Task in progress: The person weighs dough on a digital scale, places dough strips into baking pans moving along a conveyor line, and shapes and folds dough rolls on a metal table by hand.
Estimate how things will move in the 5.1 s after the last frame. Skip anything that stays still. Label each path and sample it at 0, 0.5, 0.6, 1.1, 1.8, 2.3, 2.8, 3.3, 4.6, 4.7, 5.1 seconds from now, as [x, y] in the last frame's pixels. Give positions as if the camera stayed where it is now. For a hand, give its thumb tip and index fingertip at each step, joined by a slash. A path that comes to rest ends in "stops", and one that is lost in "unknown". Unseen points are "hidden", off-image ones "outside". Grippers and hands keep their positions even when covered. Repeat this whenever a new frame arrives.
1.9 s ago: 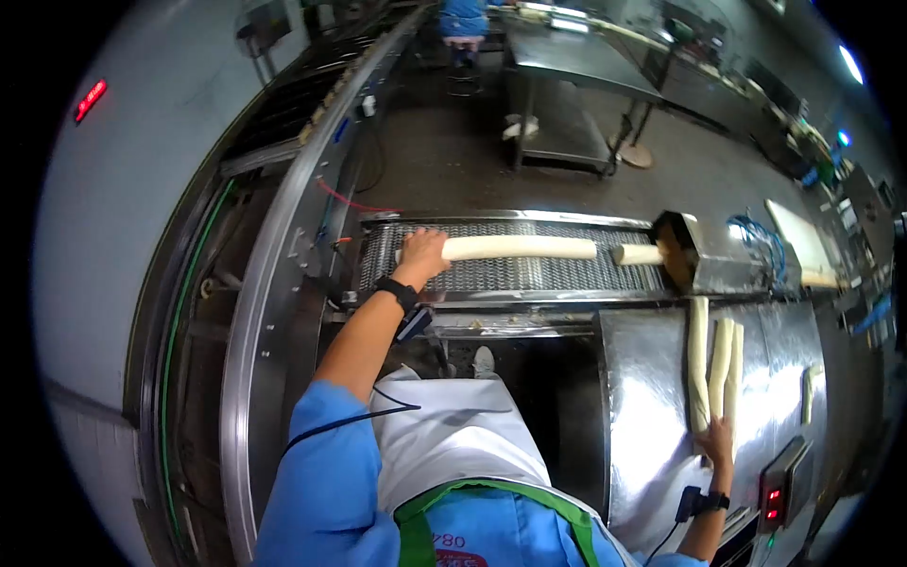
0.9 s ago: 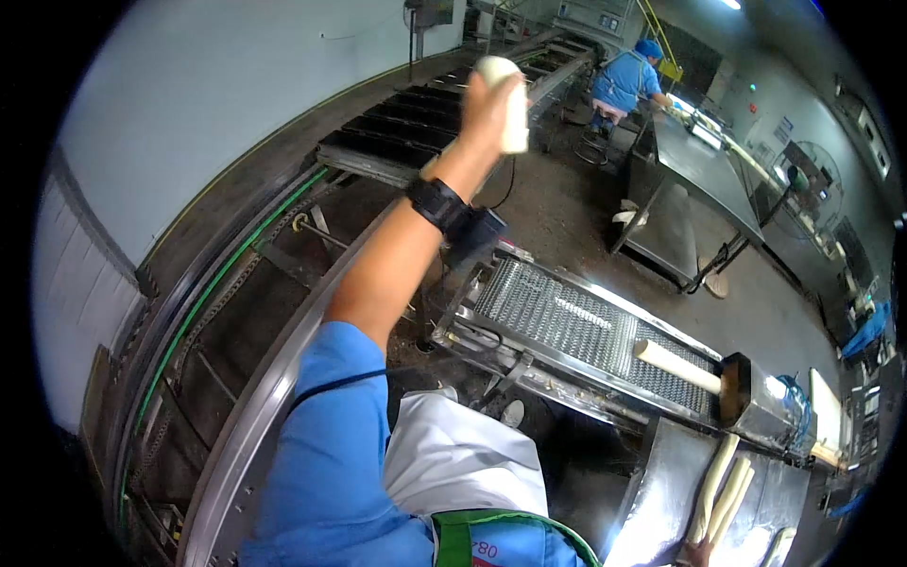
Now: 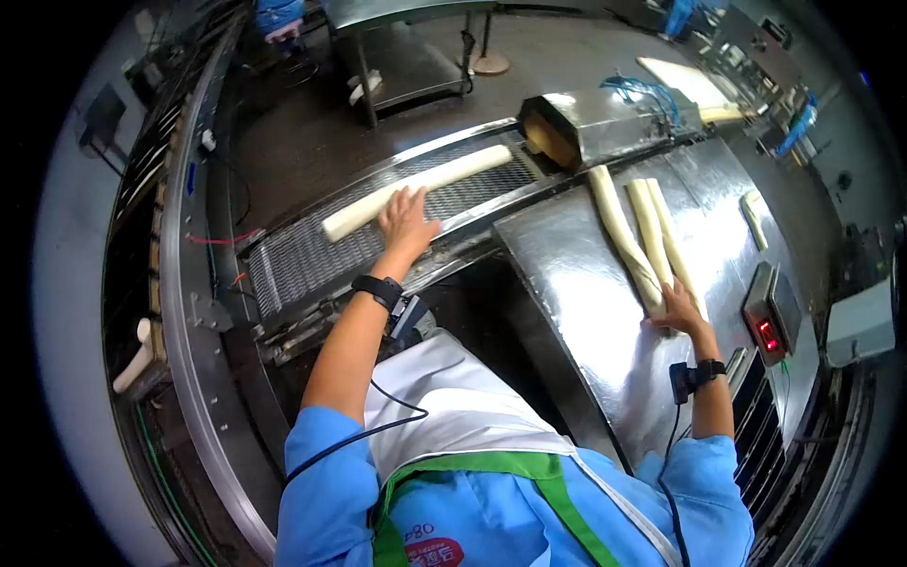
dough strip: [138, 360] [138, 360] [138, 360] [138, 360] [179, 519] [204, 555] outside outside outside outside hidden
dough strip: [415, 186] [377, 190] [337, 179] [98, 376] [161, 473] [161, 473] [201, 543] outside outside outside hidden
dough strip: [624, 238] [624, 238] [624, 238] [623, 245] hidden [155, 482] [155, 482] [168, 530] [168, 534] [168, 534] hidden
dough strip: [651, 238] [651, 238] [651, 238] [650, 245] [60, 366] [149, 484] [149, 484] [149, 484] [138, 470] [132, 456] hidden
dough strip: hidden [516, 152] [516, 152] [516, 152] [516, 152] [447, 164] [376, 181] [369, 147] [146, 442] [146, 442] hidden
left hand: [439, 222]/[425, 190] [354, 191]/[365, 191] [311, 183]/[329, 177] [73, 384]/[77, 375] [199, 507]/[183, 504] [212, 549]/[196, 544] [220, 551]/[194, 536] [182, 527]/[180, 525] [168, 468]/[150, 471] [169, 463]/[157, 464] [108, 326]/[103, 329]
right hand: [647, 327]/[663, 281] [656, 311]/[671, 287] [659, 311]/[669, 291] [651, 239]/[653, 229] unknown

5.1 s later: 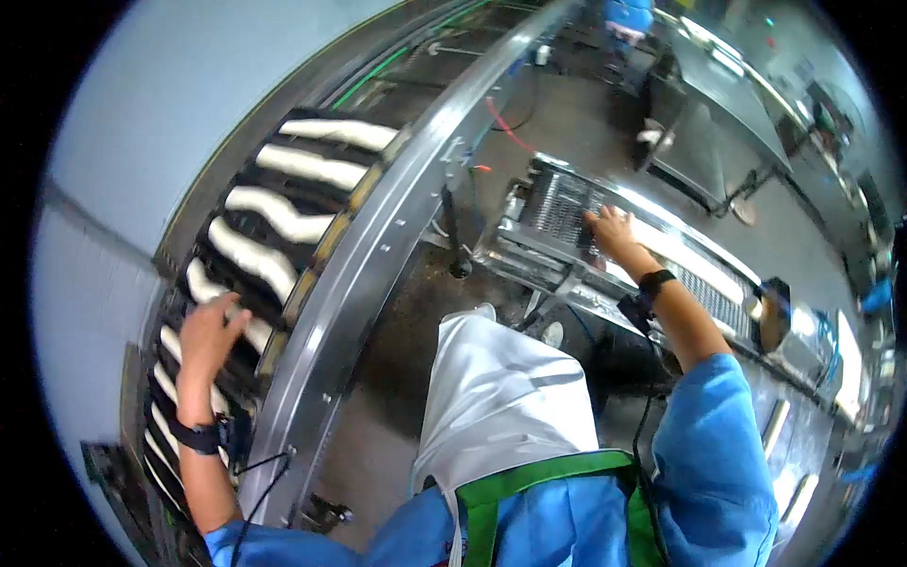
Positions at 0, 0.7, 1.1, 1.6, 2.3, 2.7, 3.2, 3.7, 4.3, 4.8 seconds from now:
dough strip: [680, 255] [786, 353] [752, 463] [758, 445] [746, 428] [744, 464] [738, 468] [791, 563] [768, 564] [770, 562]
dough strip: hidden hidden [776, 332] [776, 332] [752, 304] [761, 395] [758, 408] [739, 452] [722, 472] [725, 456]
left hand: [242, 316]/[232, 299] [553, 257]/[546, 241] [630, 306]/[629, 293] [636, 323]/[633, 310] [690, 269]/[688, 253] [752, 403]/[746, 395] [741, 406]/[759, 394] [725, 448]/[742, 440] [719, 468]/[739, 462] [720, 467]/[742, 465]
right hand: [596, 236]/[585, 213] [815, 403]/[821, 391] [715, 519]/[724, 518] [746, 460]/[748, 462] [732, 456]/[759, 434] [750, 463]/[753, 462] [726, 496]/[733, 486] [786, 564]/[793, 566] outside [744, 565]/outside

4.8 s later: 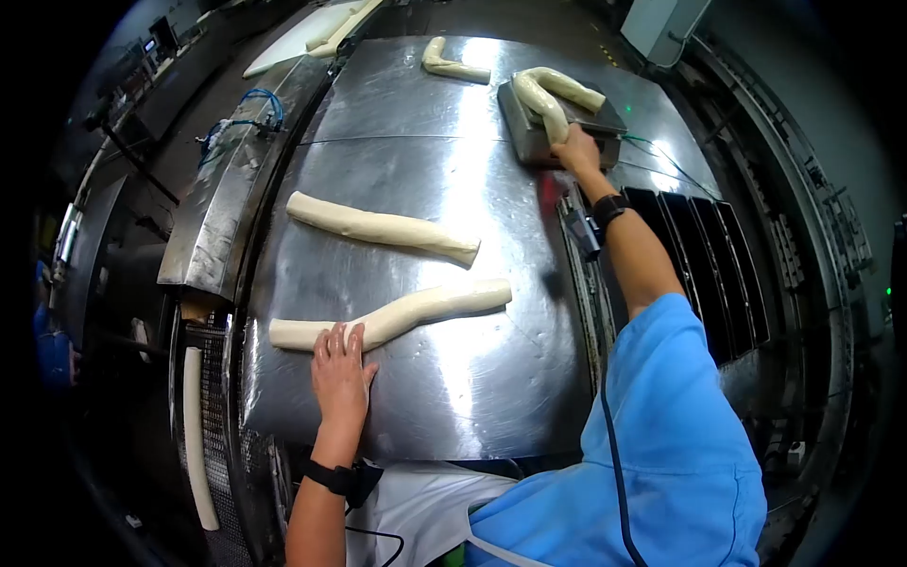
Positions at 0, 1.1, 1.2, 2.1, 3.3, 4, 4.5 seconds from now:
dough strip: [546, 92] [542, 85] [540, 84] [404, 219] [404, 219] hidden hidden
dough strip: [390, 318] [390, 318] [390, 318] [390, 318] [390, 318] [282, 380] hidden
dough strip: [194, 439] [206, 510] [203, 512] outside hidden hidden hidden
dough strip: hidden [199, 369] [199, 369] [199, 369] [206, 484] hidden hidden
left hand: [372, 367]/[358, 328] [199, 472]/[180, 456] [201, 479]/[181, 462] outside [213, 540]/[193, 530] unknown
right hand: [551, 145]/[570, 136] [553, 106]/[569, 87] [546, 111]/[548, 95] [419, 335]/[377, 299] [385, 331]/[372, 305] [268, 381]/[256, 346] unknown

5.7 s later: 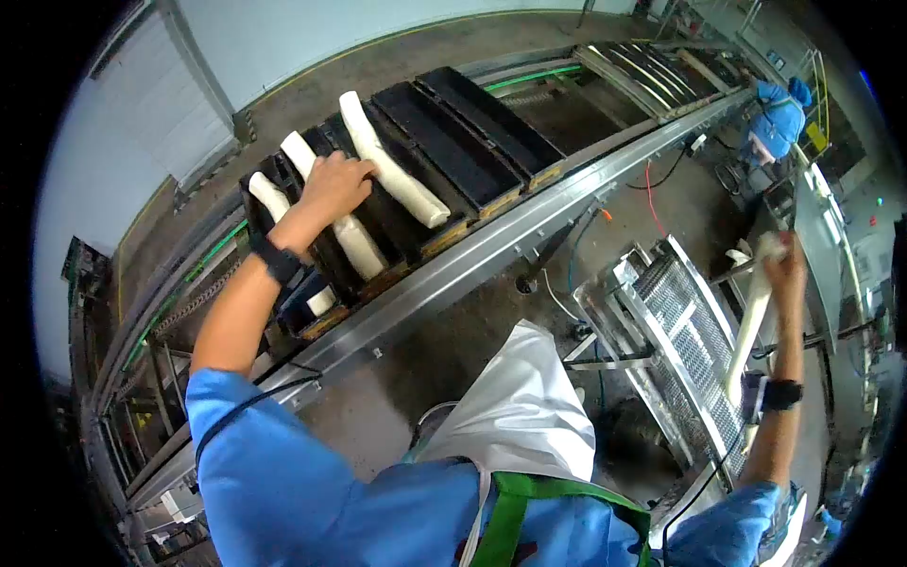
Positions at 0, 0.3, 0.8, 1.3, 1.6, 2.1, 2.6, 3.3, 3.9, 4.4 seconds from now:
dough strip: [385, 166] [355, 185] [314, 214] [314, 214] [404, 159] [399, 168] [361, 197] [356, 219] [356, 219] hidden
dough strip: [332, 206] [290, 206] [264, 253] [295, 240] [343, 183] [343, 183] [343, 183] [343, 183] hidden hidden
dough strip: [751, 312] [720, 131] [456, 140] [456, 140] [456, 140] [456, 140] [456, 140] [423, 161] [466, 175] hidden
dough strip: hidden hidden hidden [737, 416] [740, 394] [797, 294] [469, 124] [469, 124] [492, 122] [425, 145]
dough strip: hidden hidden hidden hidden hidden hidden hidden [771, 313] [771, 313] [769, 281]
left hand: [366, 183]/[375, 173] [380, 216]/[378, 212] [289, 276]/[281, 255] [320, 257]/[308, 252] [412, 183]/[416, 171] [417, 161]/[411, 160] [354, 163]/[349, 143] [366, 113]/[361, 113] [460, 97]/[456, 82] [454, 108]/[441, 88]
right hand: [769, 256]/[781, 228] [850, 106]/[844, 84] [545, 234]/[521, 201] [719, 399]/[728, 366] [717, 370]/[726, 344] [857, 255]/[855, 240] [542, 142]/[546, 130] [579, 172]/[571, 163] [513, 199]/[510, 198] [743, 266]/[749, 258]

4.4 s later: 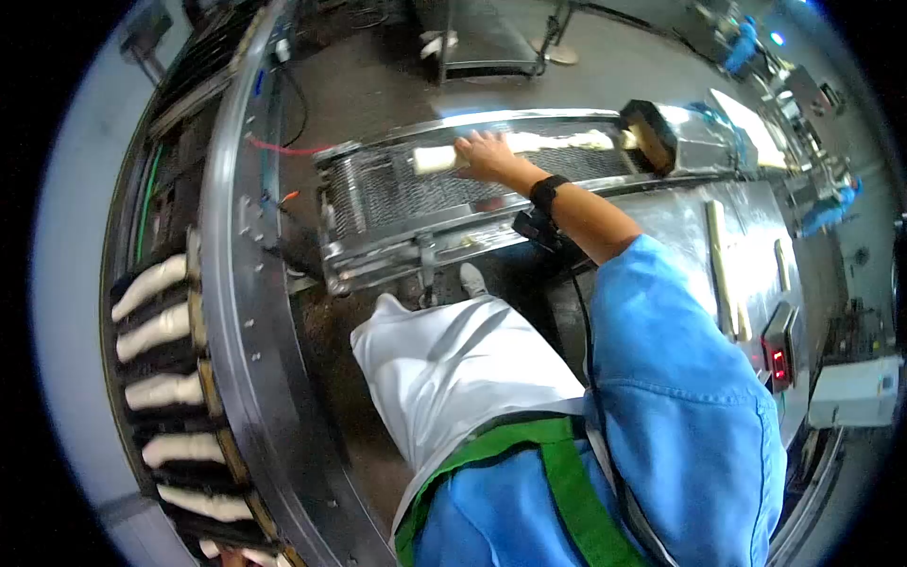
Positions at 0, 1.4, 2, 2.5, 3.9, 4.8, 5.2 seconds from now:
dough strip: [510, 146] [626, 92] [784, 159] [794, 219] [789, 233] stops
dough strip: hidden hidden hidden [664, 128] [565, 147] [535, 164] [500, 156]
left hand: [199, 507]/[179, 502] [537, 129]/[532, 138] [615, 114]/[615, 129] [636, 139]/[633, 147] [531, 119]/[533, 112] [217, 131]/[218, 142] [544, 137]/[544, 114]
right hand: [462, 163]/[458, 142] [609, 135]/[615, 111] [800, 177]/[810, 162] [772, 219]/[777, 210] [670, 216]/[681, 209] [699, 277]/[717, 253] [717, 290]/[730, 272]

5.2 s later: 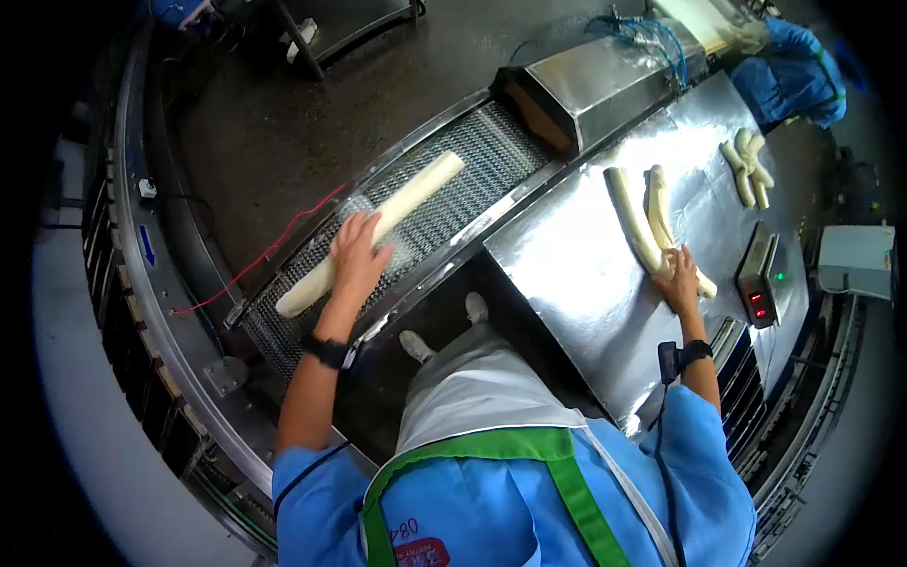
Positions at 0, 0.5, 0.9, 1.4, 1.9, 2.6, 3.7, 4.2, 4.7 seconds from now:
dough strip: [638, 234] [638, 234] [640, 217] [316, 185] [217, 482] [240, 512] [236, 506] [238, 497] [238, 497]
dough strip: [663, 230] [663, 230] [662, 209] [388, 240] [204, 477] [222, 499] [209, 477] stops
dough strip: [371, 231] [329, 258] [309, 283] [182, 469] [271, 508] [289, 553] stops
left hand: [389, 248]/[375, 216] [393, 210]/[385, 175] [289, 327]/[276, 315] [180, 517]/[173, 494] [269, 505]/[270, 504] [253, 525]/[250, 525] [255, 496]/[251, 503] [256, 495]/[240, 489] [288, 530]/[270, 518]
right hand: [658, 279]/[670, 252] [665, 291]/[676, 263] [668, 283]/[674, 269] [283, 269]/[307, 215] [217, 488]/[213, 473] [255, 486]/[243, 489] [219, 462]/[216, 458] [280, 382]/[264, 383] [511, 365]/[494, 354]

